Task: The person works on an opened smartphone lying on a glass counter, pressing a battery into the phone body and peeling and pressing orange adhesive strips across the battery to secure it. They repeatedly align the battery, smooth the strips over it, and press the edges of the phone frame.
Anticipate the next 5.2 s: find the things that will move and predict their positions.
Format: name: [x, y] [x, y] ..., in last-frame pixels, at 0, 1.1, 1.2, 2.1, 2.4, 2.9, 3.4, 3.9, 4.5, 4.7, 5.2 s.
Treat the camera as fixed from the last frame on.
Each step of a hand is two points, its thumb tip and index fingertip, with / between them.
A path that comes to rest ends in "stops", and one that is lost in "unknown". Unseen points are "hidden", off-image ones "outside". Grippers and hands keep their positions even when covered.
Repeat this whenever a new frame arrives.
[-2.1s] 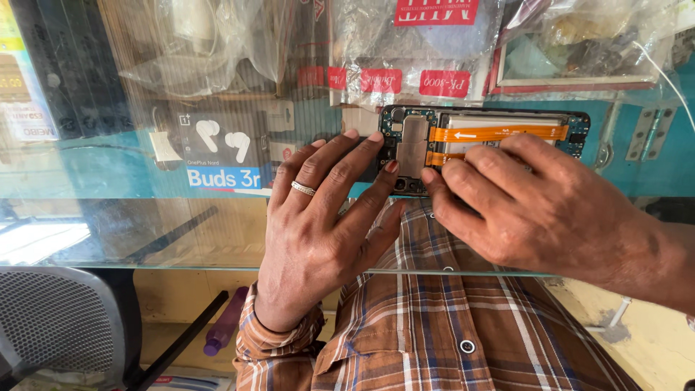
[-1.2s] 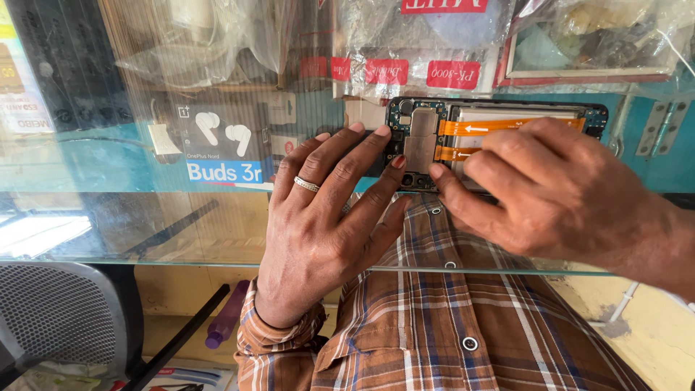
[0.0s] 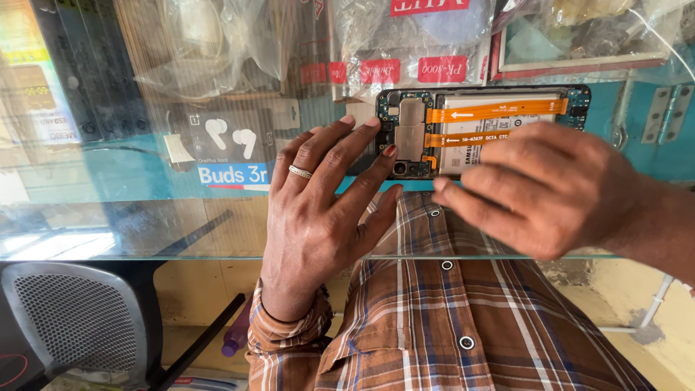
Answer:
opened smartphone: [482, 133] [485, 133] [485, 134] [481, 133] [463, 133] [436, 133] [447, 132] [484, 128] [491, 126] [492, 123] [462, 135]
thin white antenna cable: [668, 48] [668, 48] [668, 48] [668, 48] [668, 48] [668, 48] [637, 63] [599, 113] [541, 188] [525, 157] [492, 90]
left hand: [392, 186]/[391, 150] [392, 192]/[392, 155] [393, 190]/[393, 152] [391, 193]/[390, 153] [384, 187]/[388, 146] [387, 207]/[388, 168] [414, 219]/[411, 174] [520, 223]/[561, 199] [494, 205]/[519, 171] [485, 188]/[511, 155] [535, 212]/[506, 119]
right hand: [440, 200]/[439, 183] [452, 190]/[445, 179] [452, 186]/[446, 178] [442, 194]/[459, 191] [431, 182]/[427, 178] [617, 168]/[668, 138] [653, 133]/[677, 132] [575, 209]/[607, 193] [559, 224]/[557, 185] [582, 200]/[559, 168] [555, 136]/[556, 100]

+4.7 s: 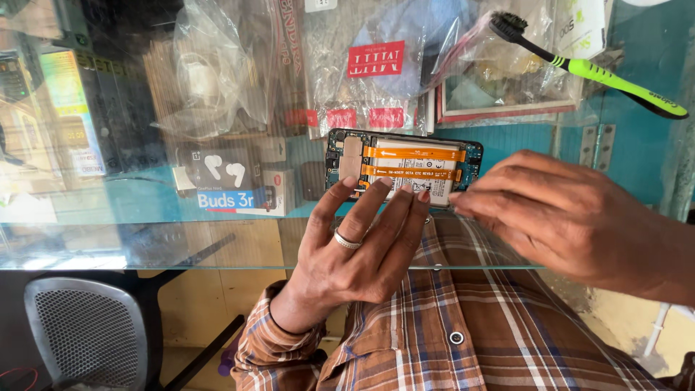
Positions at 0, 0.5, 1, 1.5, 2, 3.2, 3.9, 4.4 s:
thin white antenna cable: [424, 195] [406, 145] [411, 149] [417, 148] [410, 150] [411, 141] [409, 143] [422, 141]
left hand: [403, 218]/[419, 193] [462, 237]/[431, 163] [458, 235]/[443, 160] [460, 233]/[443, 159] unknown
right hand: [491, 227]/[465, 202] [477, 175]/[460, 150] [490, 154]/[486, 133] [477, 172]/[485, 158] [471, 171]/[477, 155] [469, 157]/[479, 148] [468, 158]/[478, 144] [481, 154]/[476, 142]

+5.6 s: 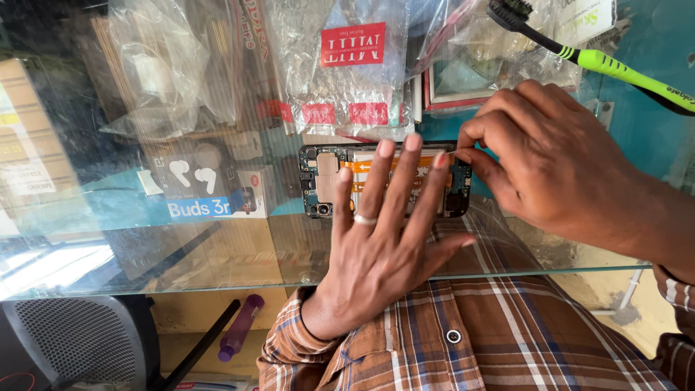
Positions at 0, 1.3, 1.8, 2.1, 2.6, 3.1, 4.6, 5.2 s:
thin white antenna cable: [400, 147] [403, 177] [404, 184] [407, 178] [413, 167] [419, 157] [423, 157] [406, 142]
left hand: [468, 231]/[437, 154] [431, 166]/[431, 155] [435, 165]/[437, 153] [432, 169]/[435, 148] [439, 163]/[434, 155] [440, 160]/[435, 147] [442, 163]/[438, 150] [434, 167]/[431, 160]
right hand: [474, 159]/[481, 139] [461, 172]/[470, 156] [460, 172]/[461, 158] [478, 163]/[480, 142] [474, 165]/[479, 153] [472, 162]/[479, 152] [471, 165]/[484, 153] [479, 161]/[490, 149]

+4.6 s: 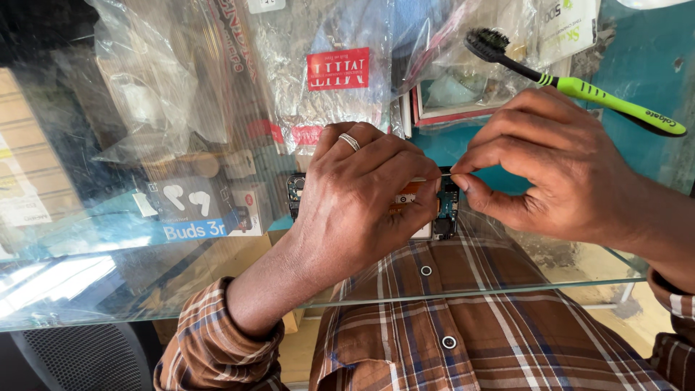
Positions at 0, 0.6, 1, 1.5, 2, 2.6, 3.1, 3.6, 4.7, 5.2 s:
thin white antenna cable: [413, 179] [396, 164] [395, 160] hidden hidden hidden hidden hidden [399, 177] [393, 178]
left hand: [431, 186]/[426, 175] [424, 189]/[420, 183] [428, 184]/[424, 180] [428, 187]/[420, 179] [430, 184]/[420, 179] [432, 188]/[419, 184] [433, 185]/[419, 183] [435, 185]/[420, 183] [397, 218]/[400, 181] [456, 260]/[429, 205]
right hand: [461, 184]/[473, 173] [470, 180]/[479, 169] [471, 191]/[480, 178] [479, 192]/[488, 176] [481, 191]/[491, 176] [476, 190]/[490, 175] [477, 190]/[479, 175] [475, 189]/[490, 175] [475, 185]/[466, 173] [474, 189]/[464, 172]

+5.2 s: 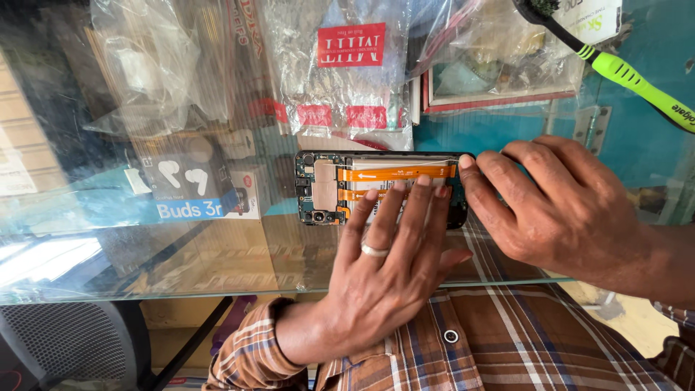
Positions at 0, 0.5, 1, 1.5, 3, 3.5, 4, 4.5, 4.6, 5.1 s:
thin white antenna cable: [400, 162] [394, 162] [393, 160] [396, 160] [406, 162] [410, 162] [391, 167] [389, 169] stops
left hand: [460, 249]/[437, 190] [332, 184]/[346, 160] [339, 172]/[342, 156] [365, 210]/[373, 163] [377, 176]/[389, 146] [381, 182]/[393, 149] [442, 229]/[423, 179] [435, 225]/[427, 175] [435, 228]/[427, 178] [418, 245]/[423, 195]
right hand: [484, 177]/[474, 158] [473, 186]/[477, 161] [474, 184]/[475, 163] [476, 181]/[473, 162] [473, 184]/[475, 165] [472, 181]/[475, 165] [470, 199]/[470, 164] [471, 192]/[471, 163] [469, 189]/[464, 168] [447, 199]/[439, 161]

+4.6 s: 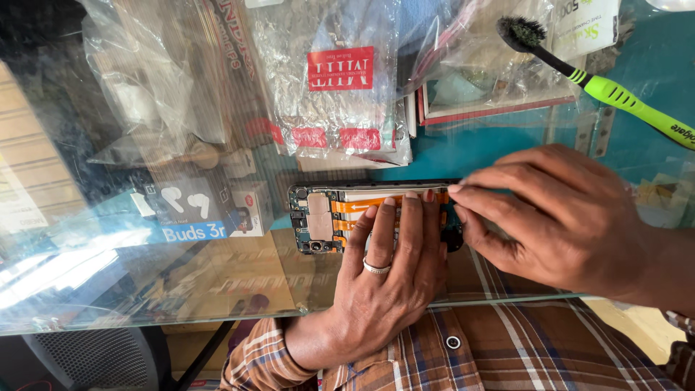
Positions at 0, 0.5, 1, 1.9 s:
left hand: [437, 245]/[427, 197] [421, 262]/[423, 213] stops
right hand: [469, 208]/[463, 189] [447, 218]/[437, 184] [440, 221]/[436, 192] [445, 221]/[443, 199]

